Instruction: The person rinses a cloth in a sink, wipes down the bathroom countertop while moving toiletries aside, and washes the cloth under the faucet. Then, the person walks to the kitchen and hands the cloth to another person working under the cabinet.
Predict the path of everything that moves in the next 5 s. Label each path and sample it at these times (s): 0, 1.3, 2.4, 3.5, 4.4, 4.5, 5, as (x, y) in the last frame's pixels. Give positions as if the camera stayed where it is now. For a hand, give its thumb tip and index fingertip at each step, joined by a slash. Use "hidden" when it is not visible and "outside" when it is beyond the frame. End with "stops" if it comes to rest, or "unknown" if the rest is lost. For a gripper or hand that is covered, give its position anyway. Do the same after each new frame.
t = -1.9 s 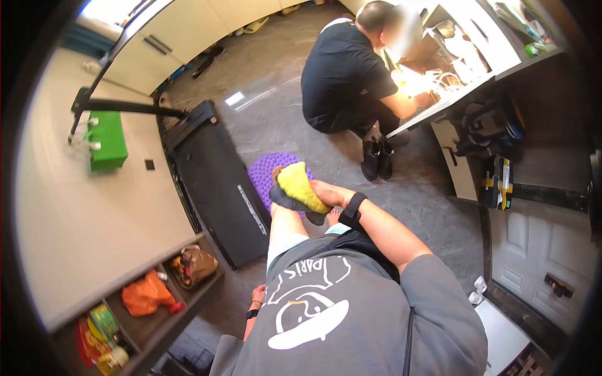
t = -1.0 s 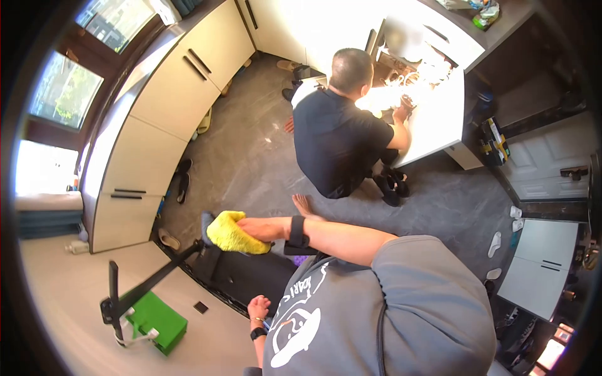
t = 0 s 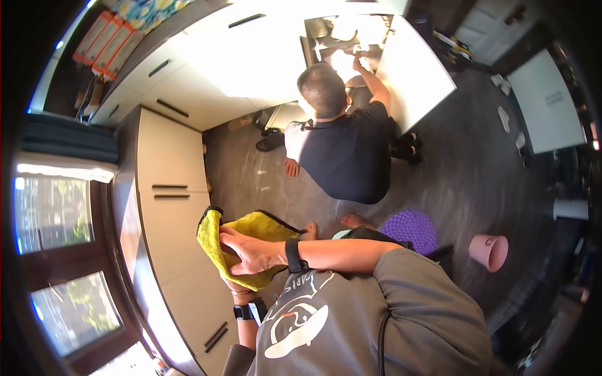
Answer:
yellow and gray cleaning cloth: (246, 240) (277, 264) (291, 268) (300, 272) (301, 269) stops
left hand: (223, 256)/(237, 239) (272, 260)/(265, 259) (286, 269)/(285, 262) (298, 274)/(294, 268) (302, 267)/(295, 265) stops
right hand: (230, 265)/(214, 240) (426, 282)/(422, 285) (438, 310)/(437, 311) (413, 299)/(410, 298) (412, 303)/(409, 300) (411, 302)/(409, 300) (417, 301)/(414, 301)

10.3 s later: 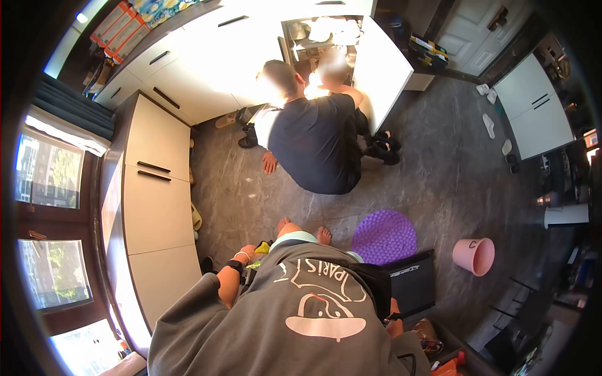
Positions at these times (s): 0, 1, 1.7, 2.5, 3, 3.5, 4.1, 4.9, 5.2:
right hand: (381, 293)/(379, 291) (388, 284)/(387, 283) (389, 284)/(385, 285) (390, 284)/(386, 286) (388, 284)/(384, 286) (387, 284)/(385, 284) (389, 289)/(385, 288) (387, 296)/(385, 294) (388, 296)/(385, 294)

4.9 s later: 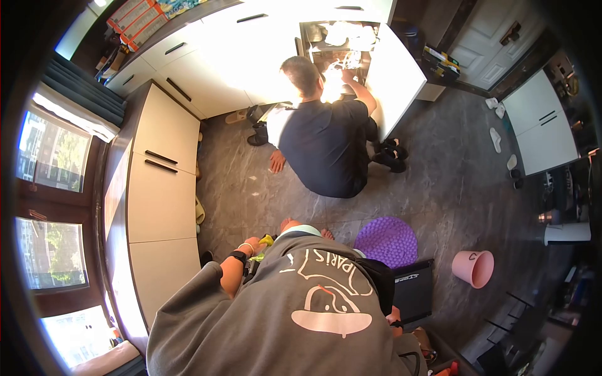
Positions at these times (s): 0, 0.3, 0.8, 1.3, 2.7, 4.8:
yellow and gray cleaning cloth: (266, 242) (266, 241) (265, 240) (258, 242) hidden (209, 183)
left hand: (266, 243)/(260, 243) (268, 242)/(261, 243) (267, 243)/(259, 244) (261, 247)/(254, 245) (243, 257)/(241, 257) (195, 177)/(191, 179)
right hand: (386, 301)/(384, 299) (387, 301)/(384, 299) (381, 303)/(380, 300) (373, 306)/(372, 304) (369, 300)/(368, 299) (378, 276)/(379, 277)

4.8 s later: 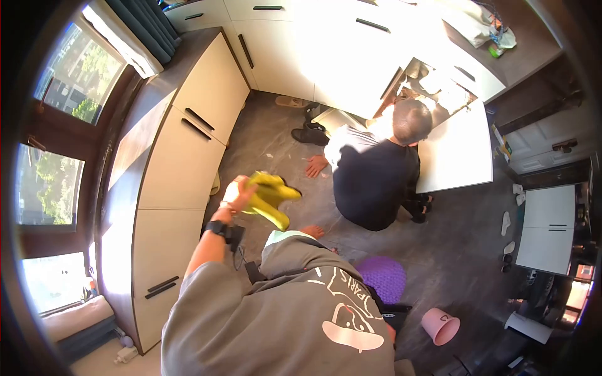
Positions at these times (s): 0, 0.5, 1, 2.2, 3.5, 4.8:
yellow and gray cleaning cloth: (268, 196) (126, 181) (242, 254) (390, 246) (404, 281) (447, 257)
left hand: (254, 184)/(247, 182) (131, 200)/(130, 200) (225, 251)/(223, 251) (386, 247)/(379, 242) (406, 283)/(398, 280) (452, 245)/(446, 244)
right hand: (380, 323)/(380, 324) (390, 289)/(390, 287) (403, 318)/(402, 315) (439, 324)/(437, 322) (465, 308)/(462, 309) (471, 304)/(469, 303)

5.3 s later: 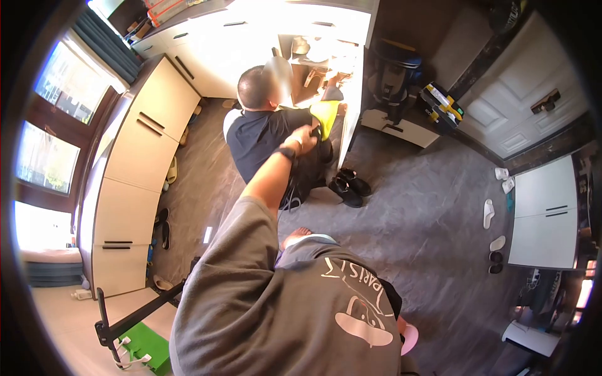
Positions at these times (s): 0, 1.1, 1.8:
left hand: (315, 137)/(312, 135) (279, 243)/(279, 242) (280, 243)/(280, 241)
right hand: (400, 316)/(398, 314) (399, 298)/(396, 298) (399, 296)/(397, 297)

